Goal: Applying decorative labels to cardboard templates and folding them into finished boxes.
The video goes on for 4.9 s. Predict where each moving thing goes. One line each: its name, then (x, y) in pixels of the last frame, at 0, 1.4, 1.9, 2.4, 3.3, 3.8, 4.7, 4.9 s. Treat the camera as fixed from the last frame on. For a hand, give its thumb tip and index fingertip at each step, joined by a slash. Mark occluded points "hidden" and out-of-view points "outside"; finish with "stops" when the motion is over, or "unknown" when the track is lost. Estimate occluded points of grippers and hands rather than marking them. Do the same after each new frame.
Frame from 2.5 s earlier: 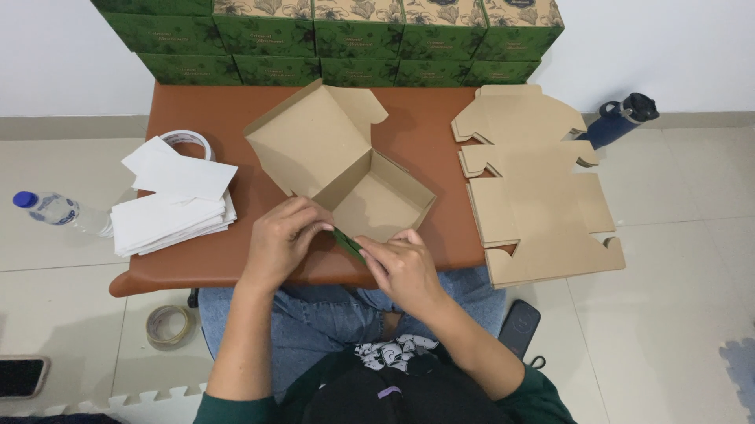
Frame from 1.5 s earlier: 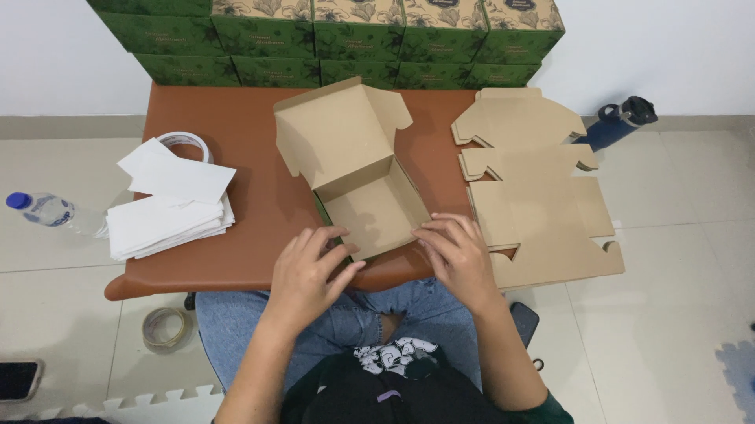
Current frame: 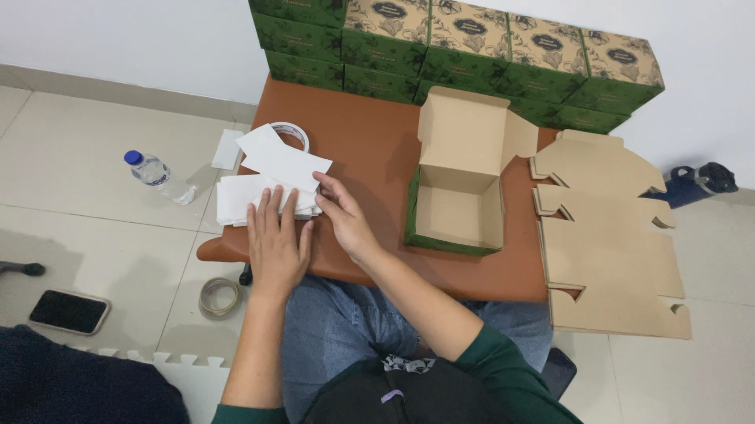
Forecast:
white paper sheet: (289, 165) (489, 205) (472, 209) (464, 215) (508, 214) stops
left hand: (314, 223)/(295, 194) (429, 211)/(426, 208) (411, 203)/(418, 199) (414, 205)/(419, 201) (450, 139)/(453, 133) (432, 117)/(436, 109) (438, 224)/(423, 178) (447, 208)/(444, 177)
right hand: (317, 199)/(313, 173) (510, 221)/(503, 217) (490, 208)/(488, 218) (480, 208)/(479, 218) (550, 150)/(551, 145) (546, 140)/(546, 131) (519, 232)/(543, 199) (531, 227)/(552, 190)

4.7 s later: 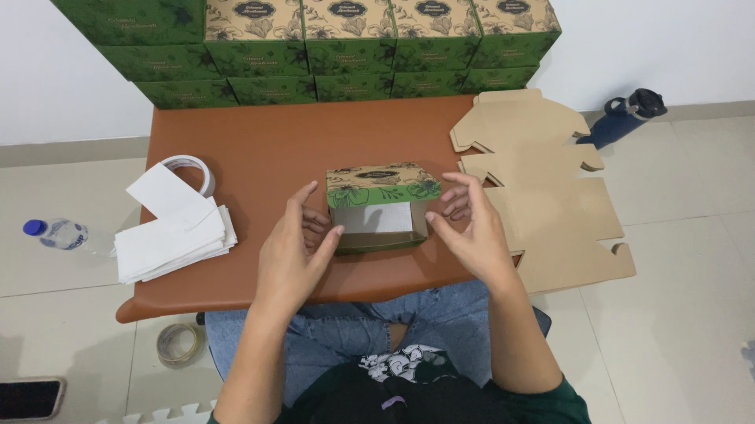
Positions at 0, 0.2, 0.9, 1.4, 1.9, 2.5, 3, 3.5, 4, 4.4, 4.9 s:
green and tan floral cardboard box: (377, 207) (381, 209) (382, 210) (378, 208) (380, 207) (376, 208) (376, 208) (376, 208) (370, 204) (319, 121) outside
left hand: (339, 232)/(312, 188) (335, 217)/(327, 185) (331, 197)/(338, 176) (335, 225)/(338, 212) (340, 243)/(341, 225) (332, 242)/(339, 234) (333, 242)/(337, 238) (334, 246)/(338, 244) (323, 244)/(323, 226) (265, 166)/(260, 149) (187, 14)/outside
right hand: (430, 216)/(445, 177) (434, 211)/(445, 168) (428, 205)/(433, 175) (421, 225)/(423, 201) (421, 240)/(421, 221) (419, 249)/(418, 234) (421, 244)/(418, 236) (421, 242)/(418, 239) (418, 243)/(413, 233) (374, 157)/(367, 143) (312, 24)/outside

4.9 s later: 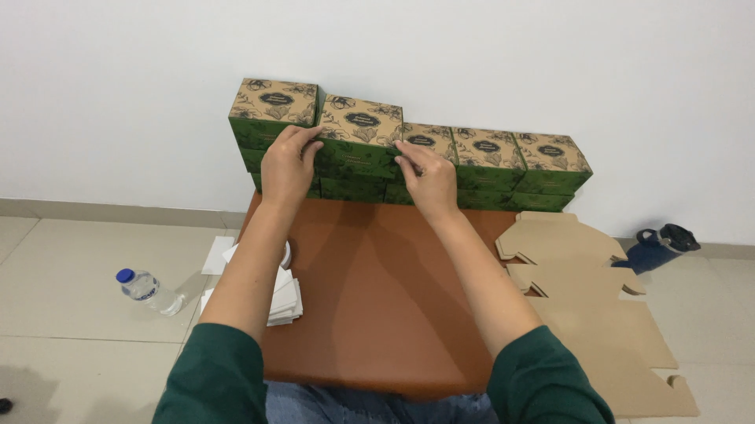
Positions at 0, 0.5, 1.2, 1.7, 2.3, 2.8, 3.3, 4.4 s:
green and tan floral cardboard box: (360, 132) (352, 124) (355, 116) (362, 138) stops
left hand: (317, 142)/(318, 130) (317, 134)/(315, 129) (321, 132)/(321, 117) (411, 321)/(408, 291) (427, 331)/(427, 300) (429, 329)/(425, 300) (588, 423)/(604, 388) (596, 367)/(605, 368)
right hand: (400, 155)/(398, 140) (391, 143)/(388, 129) (394, 142)/(392, 119) (433, 319)/(435, 288) (437, 338)/(436, 306) (442, 341)/(440, 312) (629, 394)/(621, 368) (659, 395)/(636, 364)

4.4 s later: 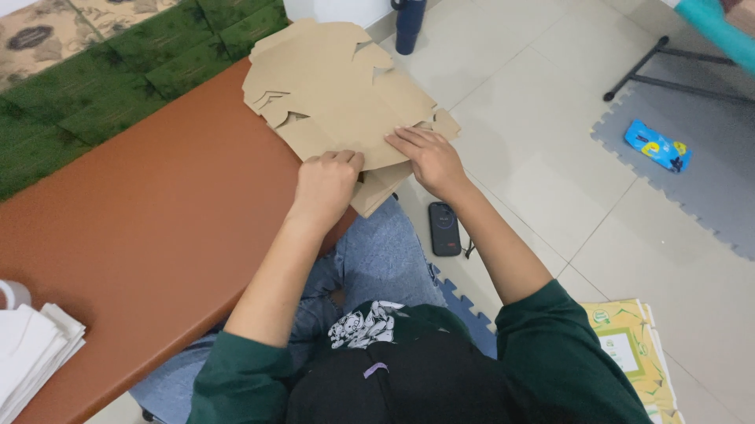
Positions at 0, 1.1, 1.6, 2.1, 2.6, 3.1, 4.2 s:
flat die-cut cardboard template: (340, 106) (173, 223) (176, 218) (174, 218) (179, 219) (179, 222) (197, 251)
left hand: (350, 164)/(360, 159) (162, 341)/(167, 323) (133, 309)/(133, 328) (140, 306)/(107, 316) (125, 316)/(131, 304) (111, 325)/(105, 295) (135, 375)/(147, 353)
right hand: (411, 149)/(388, 137) (248, 271)/(235, 266) (240, 233)/(251, 225) (242, 230)/(226, 200) (205, 312)/(194, 260) (163, 372)/(123, 316) (306, 248)/(269, 252)

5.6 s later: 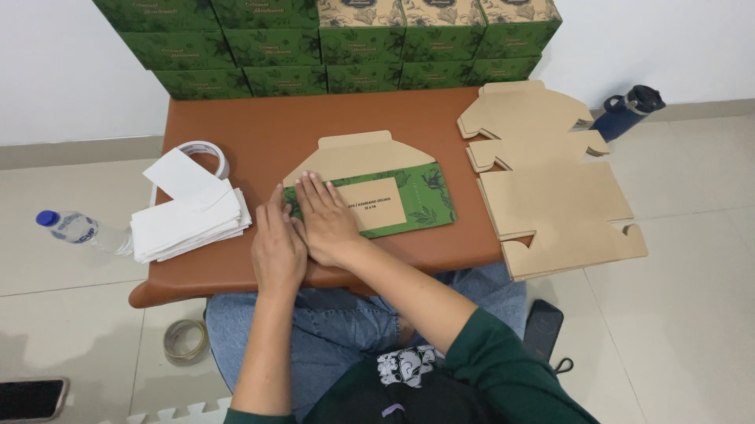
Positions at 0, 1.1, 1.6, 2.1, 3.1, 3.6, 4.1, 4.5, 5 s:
flat die-cut cardboard template: (366, 192) (362, 199) (373, 205) (387, 202) (383, 196) stops
left hand: (285, 218)/(281, 186) (336, 247)/(309, 213) (428, 279)/(411, 228) (427, 260)/(419, 212) (336, 205)/(320, 159) (391, 239)/(366, 204) (370, 150)/(344, 126) (367, 146)/(343, 124) (405, 251)/(377, 208)
right hand: (292, 220)/(298, 183) (419, 197)/(422, 174) (411, 224)/(424, 173) (468, 228)/(453, 188) (385, 232)/(376, 209) (400, 216)/(395, 187) (399, 216)/(395, 193) (401, 216)/(395, 190) (431, 210)/(428, 183)

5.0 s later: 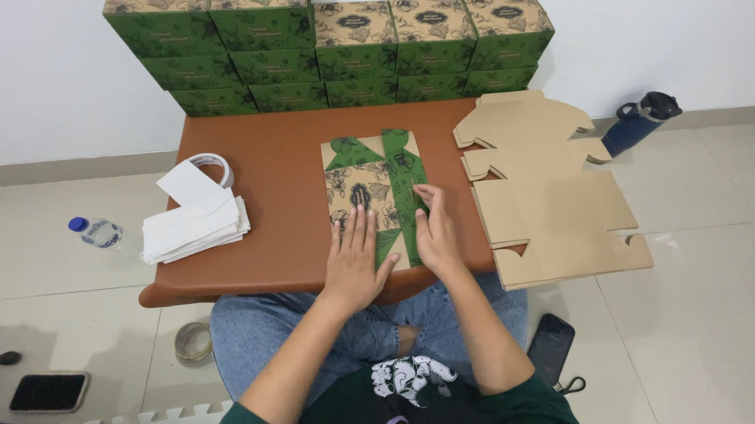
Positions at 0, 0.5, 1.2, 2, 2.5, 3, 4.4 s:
flat die-cut cardboard template: (376, 203) (378, 201) (346, 207) (354, 210) (370, 207) (373, 200) (356, 198)
left hand: (398, 255)/(372, 214) (368, 223)/(366, 178) (283, 240)/(265, 210) (307, 189)/(280, 159) (319, 248)/(309, 220) (343, 258)/(319, 229) (420, 278)/(409, 216)
right hand: (423, 214)/(419, 188) (422, 211)/(419, 184) (408, 214)/(406, 195) (390, 234)/(385, 210) (472, 203)/(460, 195) (482, 217)/(457, 206) (457, 229)/(454, 213)

